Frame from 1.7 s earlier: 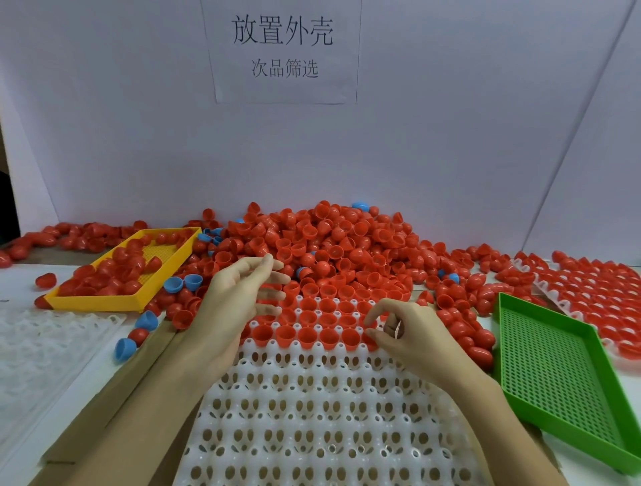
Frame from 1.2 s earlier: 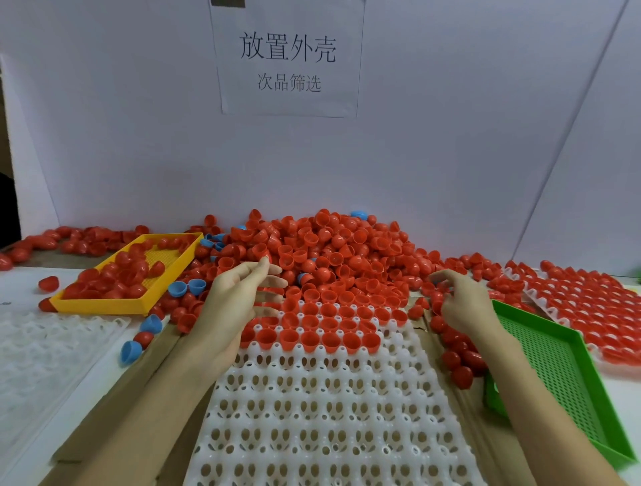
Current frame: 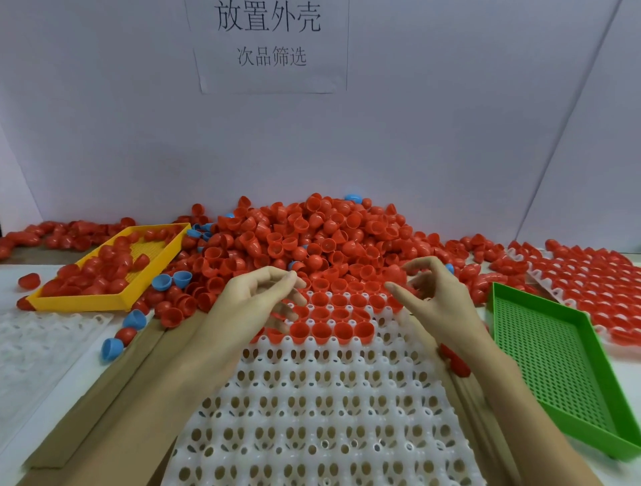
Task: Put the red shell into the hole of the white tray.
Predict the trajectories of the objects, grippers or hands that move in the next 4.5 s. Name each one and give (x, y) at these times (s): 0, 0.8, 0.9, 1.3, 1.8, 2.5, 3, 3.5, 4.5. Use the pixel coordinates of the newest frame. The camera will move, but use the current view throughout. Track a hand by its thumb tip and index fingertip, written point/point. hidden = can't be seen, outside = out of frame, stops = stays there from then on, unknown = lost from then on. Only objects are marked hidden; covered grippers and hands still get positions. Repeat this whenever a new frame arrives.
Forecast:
red plastic shell: (396, 276) (396, 301) (395, 306) (385, 331) stops
left hand: (292, 276)/(306, 287) (283, 272)/(299, 287) (282, 269)/(298, 286) (279, 267)/(296, 285) (272, 261)/(292, 278) (261, 262)/(278, 277) (345, 323)/(344, 277) (333, 318)/(339, 288) (176, 266)/(161, 243)
right hand: (388, 285)/(403, 270) (379, 299)/(385, 294) (390, 289)/(383, 294) (389, 319)/(377, 316) (403, 285)/(395, 285) (389, 265)/(365, 262) (359, 311)/(352, 290) (356, 302)/(345, 294) (362, 296)/(352, 289)

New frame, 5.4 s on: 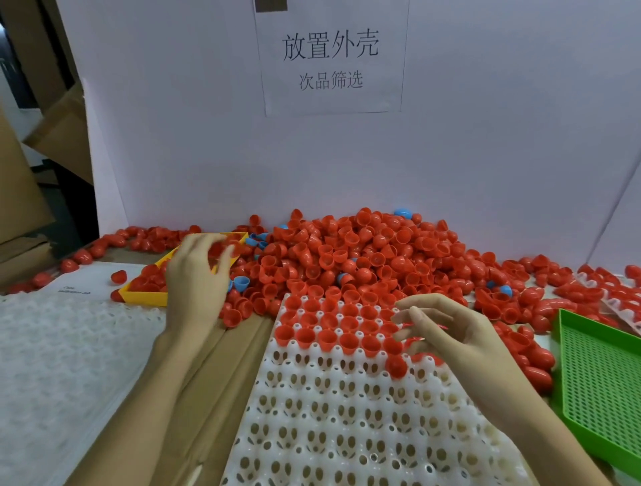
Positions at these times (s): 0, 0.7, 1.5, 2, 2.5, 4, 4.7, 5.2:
red plastic shell: (397, 366) (397, 366) (248, 246) hidden hidden hidden hidden hidden
red plastic shell: hidden hidden hidden hidden hidden (381, 318) (281, 278) (297, 267)
red plastic shell: hidden hidden hidden hidden hidden (420, 330) (237, 224) hidden
left hand: (233, 250)/(225, 240) (338, 305)/(341, 302) (245, 253)/(251, 252) (243, 251)/(255, 252) (348, 284)/(361, 305) (395, 329)/(404, 301) (299, 273)/(300, 265) (310, 273)/(309, 251)
right hand: (413, 312)/(398, 308) (405, 351)/(393, 343) (421, 318)/(408, 306) (436, 317)/(423, 311) (485, 298)/(458, 279) (426, 333)/(412, 312) (237, 226)/(237, 207) (319, 259)/(305, 249)

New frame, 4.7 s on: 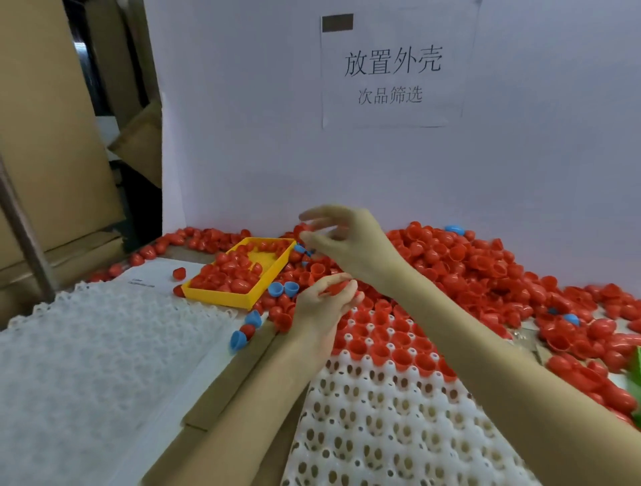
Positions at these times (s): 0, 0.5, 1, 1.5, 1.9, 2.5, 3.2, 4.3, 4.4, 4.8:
red plastic shell: (337, 288) (354, 278) (413, 320) (416, 336) hidden hidden hidden hidden hidden hidden
red plastic shell: hidden hidden (426, 321) (456, 312) (484, 299) (539, 362) (526, 383) stops
red plastic shell: hidden hidden hidden hidden hidden hidden hidden hidden (522, 300) (490, 326)
left hand: (354, 284)/(356, 276) (368, 285)/(366, 263) (421, 328)/(428, 292) (419, 333)/(433, 313) (276, 242)/(284, 250) (405, 296)/(412, 314) (383, 279)/(396, 300) (366, 271)/(380, 295) (372, 274)/(385, 297) (457, 350)/(460, 322)
right hand: (304, 235)/(303, 216) (378, 272)/(364, 261) (425, 340)/(426, 318) (476, 315)/(461, 311) (505, 304)/(484, 303) (545, 377)/(550, 376) (520, 372)/(513, 364) (516, 311)/(515, 308) (520, 295)/(521, 292) (502, 322)/(479, 319)

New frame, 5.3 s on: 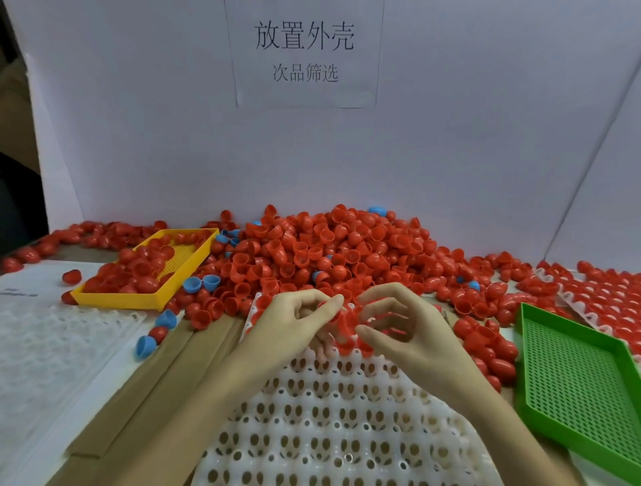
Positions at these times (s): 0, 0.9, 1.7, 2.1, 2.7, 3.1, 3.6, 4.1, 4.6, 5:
red plastic shell: (348, 321) (263, 291) (243, 379) stops
left hand: (342, 296)/(348, 314) (294, 303)/(271, 278) (234, 240)/(245, 281) (244, 250)/(248, 291) (270, 268)/(265, 305) (273, 272)/(266, 308) (273, 274)/(261, 312) (275, 276)/(262, 315) (271, 275)/(257, 313) (274, 276)/(255, 315)
right hand: (357, 330)/(359, 307) (279, 286)/(282, 274) (254, 363)/(255, 354) (307, 309)/(311, 316) (430, 287)/(414, 285) (425, 296)/(413, 293) (423, 314)/(408, 311) (417, 305)/(409, 296) (419, 298)/(405, 285) (440, 303)/(434, 278)

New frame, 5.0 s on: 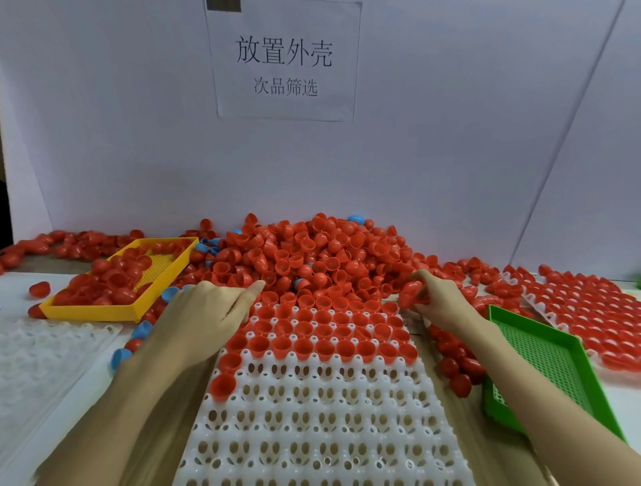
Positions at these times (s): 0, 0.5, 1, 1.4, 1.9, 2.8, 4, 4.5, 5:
red plastic shell: (411, 294) (372, 281) (327, 309) (301, 344) (250, 387) stops
red plastic shell: hidden hidden (342, 295) (301, 327) (256, 364) stops
red plastic shell: hidden hidden hidden hidden hidden hidden (324, 322) (318, 338) (273, 386)
left hand: (256, 285)/(237, 324) (312, 307)/(307, 293) (333, 324)/(328, 300) (266, 262)/(267, 254) (251, 271)/(244, 294) (269, 289)/(260, 311) (336, 334)/(343, 287) (304, 311)/(298, 269) (266, 274)/(269, 287)
right hand: (416, 307)/(410, 283) (375, 291)/(375, 280) (344, 312)/(352, 294) (300, 341)/(302, 334) (255, 373)/(260, 364) (454, 322)/(451, 324) (341, 318)/(338, 315) (318, 331)/(320, 328) (280, 365)/(291, 362)

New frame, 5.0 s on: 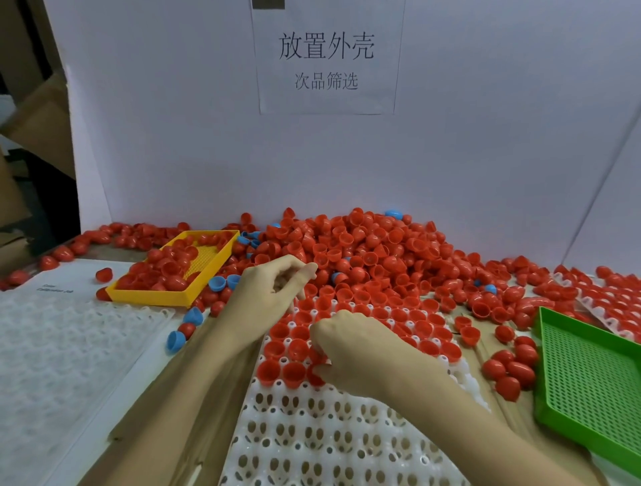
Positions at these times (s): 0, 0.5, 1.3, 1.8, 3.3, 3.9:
red plastic shell: hidden hidden (472, 323) (387, 340) (343, 380) (343, 380)
red plastic shell: hidden hidden hidden hidden (383, 273) (375, 380)
left hand: (312, 266)/(313, 278) (318, 272)/(319, 285) (333, 285)/(335, 299) (329, 283)/(327, 301) (324, 283)/(324, 294) (340, 296)/(342, 303)
right hand: (323, 355)/(334, 353) (323, 350)/(332, 351) (477, 331)/(468, 322) (388, 338)/(383, 331) (385, 272)/(387, 268) (370, 370)/(369, 367)

